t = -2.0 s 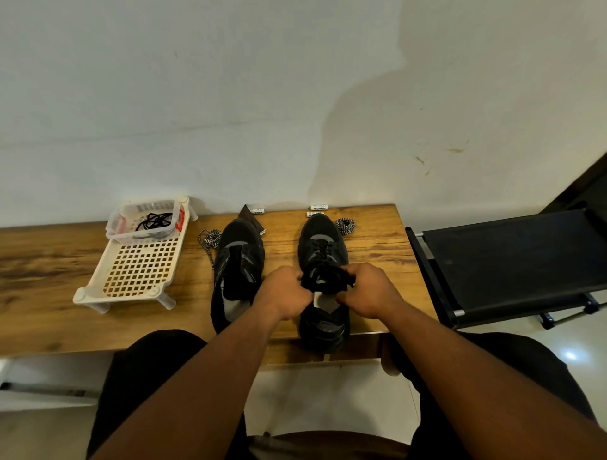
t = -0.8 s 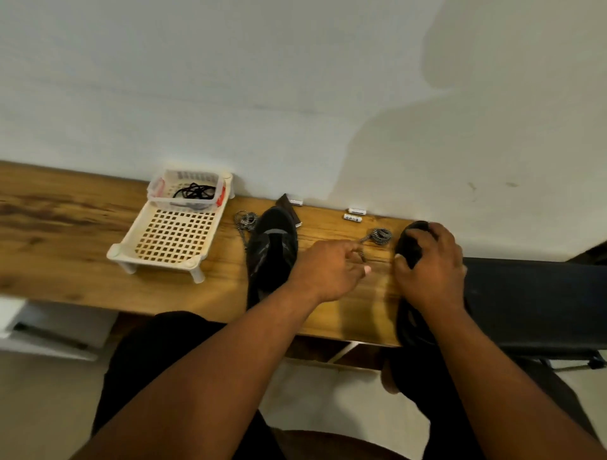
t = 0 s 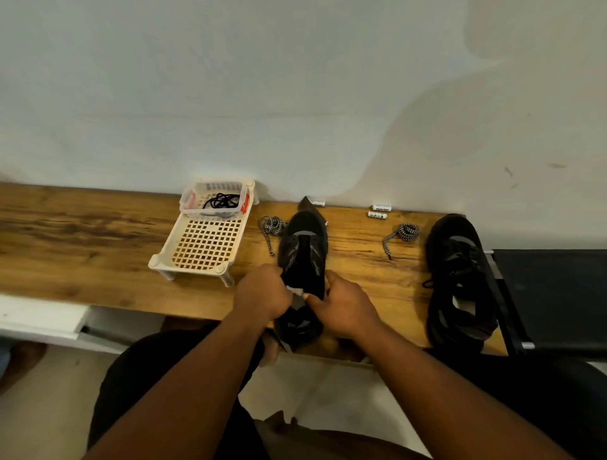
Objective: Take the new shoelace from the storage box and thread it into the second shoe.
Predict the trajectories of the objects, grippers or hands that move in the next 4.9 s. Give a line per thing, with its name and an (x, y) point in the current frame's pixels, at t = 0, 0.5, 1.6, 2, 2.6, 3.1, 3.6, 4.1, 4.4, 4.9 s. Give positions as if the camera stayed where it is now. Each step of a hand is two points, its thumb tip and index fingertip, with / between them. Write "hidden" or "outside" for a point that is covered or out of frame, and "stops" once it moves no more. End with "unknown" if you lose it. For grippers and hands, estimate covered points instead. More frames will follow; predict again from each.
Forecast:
black sneaker: (303, 275) (325, 277) (327, 277) (327, 277) (327, 277) (327, 277) (327, 277) (327, 277) (328, 277) (338, 292)
black shoelace: (222, 201) (222, 201) (216, 190) (230, 108) (379, 138) (367, 265) (361, 259) (357, 272) (366, 286) (394, 256)
left hand: (289, 289)/(287, 287) (307, 250)/(292, 243) (177, 187)/(175, 186) (241, 146)/(211, 116) (249, 150)/(254, 171) (330, 243)/(342, 249) (329, 227)/(331, 216) (335, 222)/(330, 222) (336, 248)/(323, 233) (322, 255)/(328, 252)
right hand: (302, 297)/(316, 280) (322, 263)/(329, 257) (219, 173)/(214, 175) (231, 85)/(220, 78) (467, 131)/(461, 126) (363, 234)/(350, 218) (335, 232)/(333, 231) (337, 234)/(332, 235) (344, 231)/(338, 230) (336, 246)/(337, 249)

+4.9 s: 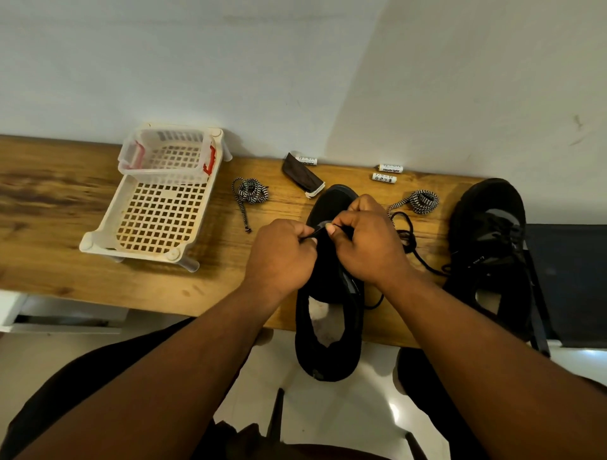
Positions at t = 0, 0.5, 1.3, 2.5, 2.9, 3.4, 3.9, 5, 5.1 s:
black shoelace: (406, 241) (402, 238) (402, 239) (406, 240) (405, 242) (406, 249) (291, 228) (386, 243) (348, 173)
left hand: (311, 237)/(318, 231) (313, 235)/(317, 227) (313, 232)/(317, 229) (298, 212)/(302, 213) (314, 230)/(303, 240) (318, 206)/(318, 210) (285, 209)/(274, 226) (355, 183)/(348, 184) (303, 164)/(296, 181)
right hand: (329, 225)/(331, 228) (329, 229)/(329, 230) (330, 229)/(329, 232) (328, 236)/(329, 231) (327, 236)/(330, 229) (326, 236)/(329, 232) (329, 233)/(341, 236) (364, 197)/(376, 212) (397, 174)/(406, 195)

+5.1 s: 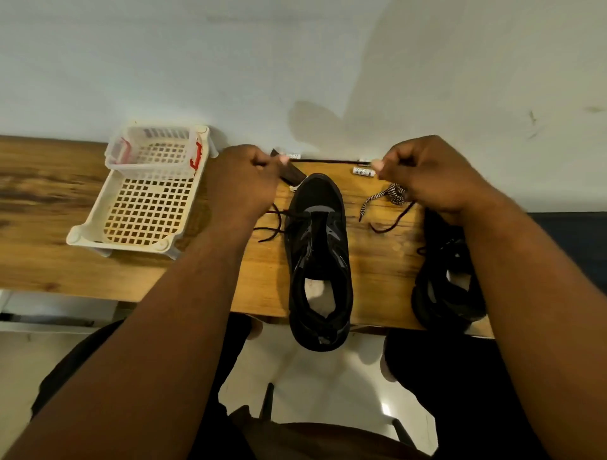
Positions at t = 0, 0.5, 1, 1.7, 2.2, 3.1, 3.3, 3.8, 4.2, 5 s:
black shoelace: (327, 161) (225, 217) (220, 225) (233, 222) (249, 216) (240, 215) (239, 212) (243, 212) (245, 213) (365, 211)
left hand: (285, 154)/(279, 170) (326, 167)/(321, 173) (302, 164)/(301, 151) (317, 205)/(318, 208) (325, 218)/(327, 218) (330, 228)/(319, 185) (330, 237)/(310, 185) (335, 236)/(296, 179) (333, 235)/(297, 187) (304, 218)/(297, 212)
right hand: (371, 161)/(379, 180) (341, 176)/(347, 189) (317, 192)/(335, 198) (323, 211)/(338, 208) (330, 215)/(335, 223) (361, 194)/(354, 196) (361, 171)/(359, 181) (346, 181)/(356, 198) (373, 157)/(377, 169) (354, 183)/(360, 203)

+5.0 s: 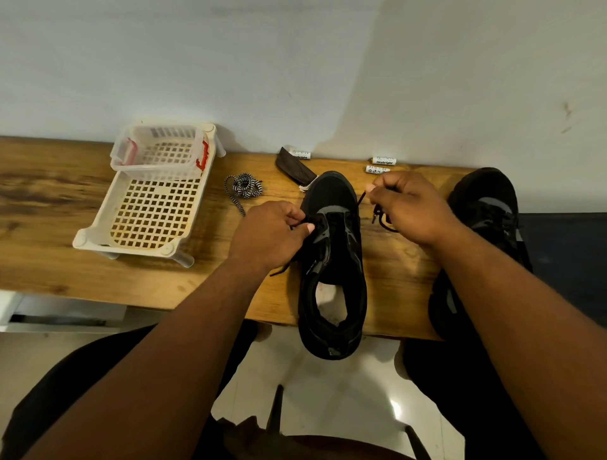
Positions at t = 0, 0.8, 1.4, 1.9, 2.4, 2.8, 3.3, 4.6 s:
black sneaker: (331, 266) (331, 266) (324, 256) (327, 332) stops
black shoelace: (378, 214) (341, 207) (282, 191) (265, 193) outside outside hidden hidden
left hand: (314, 222)/(307, 215) (300, 173)/(310, 180) (267, 131)/(279, 146) (249, 126)/(243, 144) unknown
right hand: (367, 185)/(373, 207) (350, 215)/(363, 224) (329, 226)/(342, 203) (401, 196)/(385, 188) outside unknown

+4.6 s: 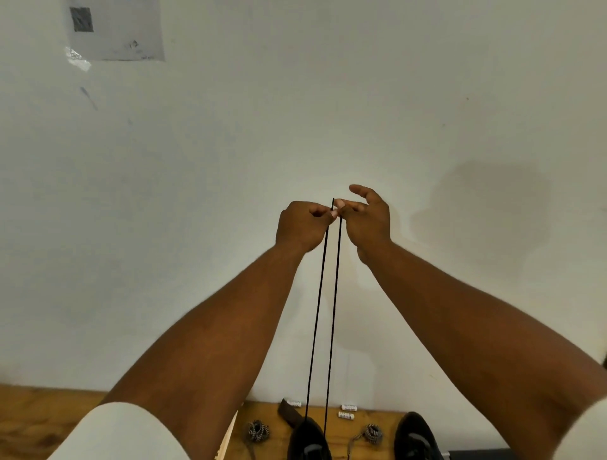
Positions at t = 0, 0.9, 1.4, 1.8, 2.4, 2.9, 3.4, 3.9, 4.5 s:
black sneaker: (308, 443) outside outside outside outside outside outside stops
black shoelace: (320, 299) outside (271, 457) (272, 459) (272, 459) (274, 459) stops
left hand: (335, 211)/(333, 214) outside outside outside outside outside outside outside outside
right hand: (339, 206)/(347, 192) outside/(315, 455) outside outside outside outside outside outside/(350, 447) outside/(350, 446)

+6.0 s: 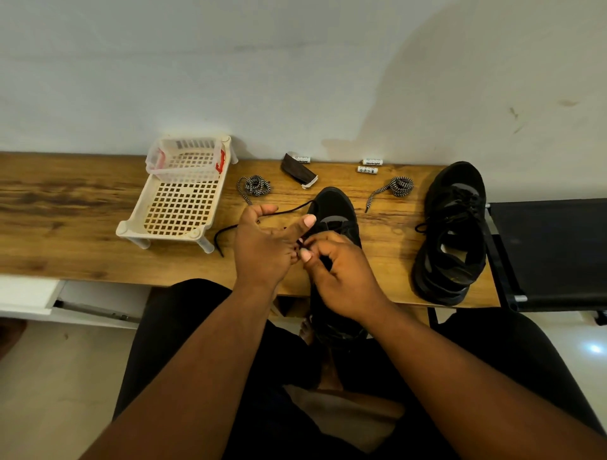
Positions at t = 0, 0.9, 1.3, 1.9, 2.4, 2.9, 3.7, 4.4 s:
black shoelace: (300, 242) (270, 214) stops
left hand: (312, 214)/(278, 207) (336, 232)/(337, 234) (330, 231)/(332, 235) (339, 234)/(345, 237) (341, 234)/(346, 238) (344, 235)/(344, 235) (341, 246)/(303, 207) (336, 244)/(302, 209)
right hand: (303, 250)/(304, 265) (338, 233)/(336, 233) (340, 247)/(346, 239) (352, 242)/(347, 246) (352, 238)/(343, 237) (351, 238)/(349, 239) (366, 228)/(367, 241) (382, 203)/(383, 207)

